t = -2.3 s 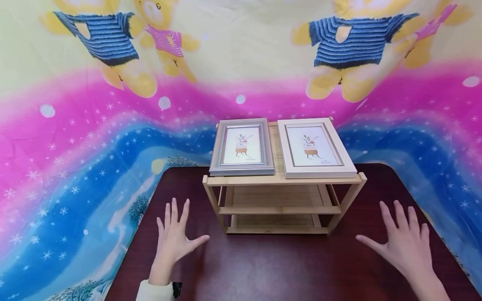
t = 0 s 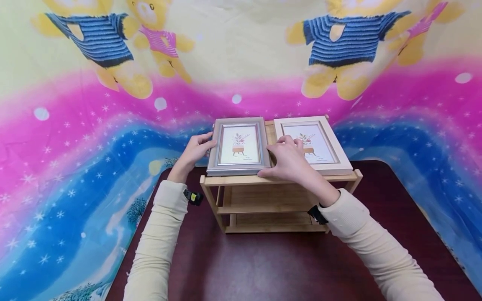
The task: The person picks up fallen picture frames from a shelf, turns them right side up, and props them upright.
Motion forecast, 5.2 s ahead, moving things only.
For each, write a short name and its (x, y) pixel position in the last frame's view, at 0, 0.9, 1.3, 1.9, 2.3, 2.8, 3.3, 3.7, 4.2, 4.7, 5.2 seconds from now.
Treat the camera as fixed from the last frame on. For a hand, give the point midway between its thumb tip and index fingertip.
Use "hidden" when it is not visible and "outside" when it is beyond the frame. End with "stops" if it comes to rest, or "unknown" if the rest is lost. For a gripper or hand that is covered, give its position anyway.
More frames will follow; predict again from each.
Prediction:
silver-gray picture frame: (239, 145) (236, 136) (236, 135) (236, 130) (237, 125) (238, 123) (237, 125) (237, 126) (240, 127) (241, 125) (243, 123)
left hand: (217, 135) (210, 128) (209, 126) (208, 123) (208, 118) (209, 121) (209, 124) (209, 129) (217, 136) (226, 139) (231, 139)
right hand: (264, 161) (266, 154) (267, 137) (268, 134) (271, 132) (273, 129) (272, 93) (271, 89) (260, 87) (252, 78) (248, 77)

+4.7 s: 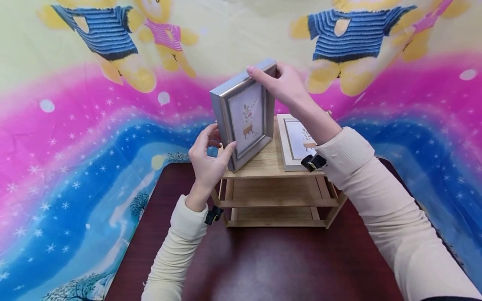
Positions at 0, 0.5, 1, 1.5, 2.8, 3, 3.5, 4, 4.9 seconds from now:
left hand: (230, 132) (235, 133) (245, 134) (247, 142) (250, 142) (253, 142) (246, 141) (234, 140) (240, 148)
right hand: (257, 72) (253, 71) (253, 73) (254, 66) (246, 98) (249, 97) (250, 97) (245, 99) (233, 106)

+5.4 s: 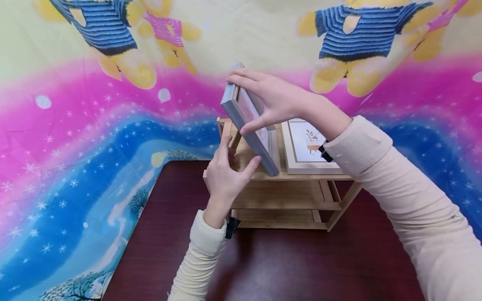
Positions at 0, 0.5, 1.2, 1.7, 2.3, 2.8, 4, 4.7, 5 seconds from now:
silver-gray picture frame: (252, 120) (251, 118) (246, 118) (246, 118) (246, 118) (246, 118) (240, 117) stops
left hand: (248, 146) (248, 141) (236, 136) (237, 136) (237, 136) (235, 135) (216, 129) (211, 122) (210, 123)
right hand: (236, 105) (235, 101) (225, 97) (235, 78) (244, 61) (239, 74) (266, 79) (273, 88) (276, 94)

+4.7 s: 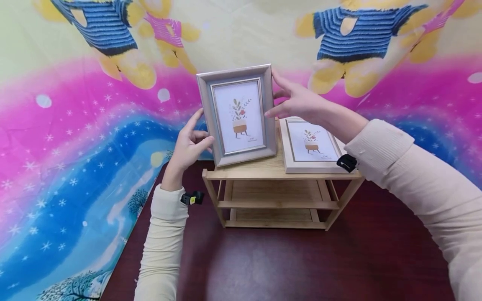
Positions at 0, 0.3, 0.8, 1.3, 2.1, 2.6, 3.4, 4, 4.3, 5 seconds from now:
cream picture frame: (314, 141) (314, 141) (314, 141) (314, 141) (314, 141) (314, 141) (314, 141) (316, 141) (320, 137) (325, 127)
left hand: (210, 122) (210, 123) (207, 124) (205, 127) (200, 150) (250, 169) (308, 162) (305, 157) stops
right hand: (271, 88) (274, 95) (275, 105) (274, 108) (305, 128) (348, 141) (341, 120) (334, 124) (341, 117) (354, 98)

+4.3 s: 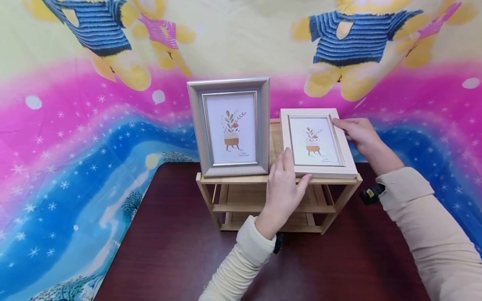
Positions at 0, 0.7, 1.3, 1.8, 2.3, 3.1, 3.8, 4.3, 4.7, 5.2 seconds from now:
cream picture frame: (316, 141) (320, 131) (326, 125) (332, 125) (334, 125) stops
left hand: (302, 160) (301, 160) (302, 155) (301, 154) (300, 156) (305, 161) (319, 168) (318, 166) (319, 155) (320, 155)
right hand: (337, 120) (349, 102) (363, 93) (373, 93) (375, 91) (367, 78) (360, 69) stops

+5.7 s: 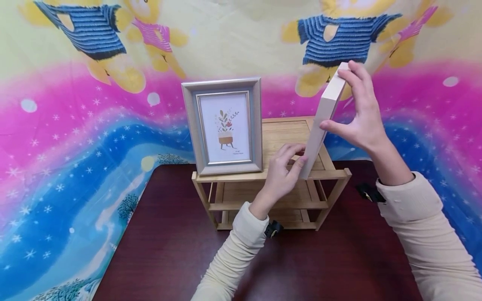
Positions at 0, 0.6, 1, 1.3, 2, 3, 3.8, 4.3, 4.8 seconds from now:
cream picture frame: (322, 120) (324, 120) (324, 120) (322, 120) (311, 120) (313, 121) stops
left hand: (311, 152) (313, 153) (314, 153) (306, 149) (295, 149) (312, 151) (316, 146) (313, 144) (307, 142)
right hand: (333, 96) (333, 94) (333, 94) (330, 94) (311, 98) (308, 102) (311, 71) (312, 66) (321, 65)

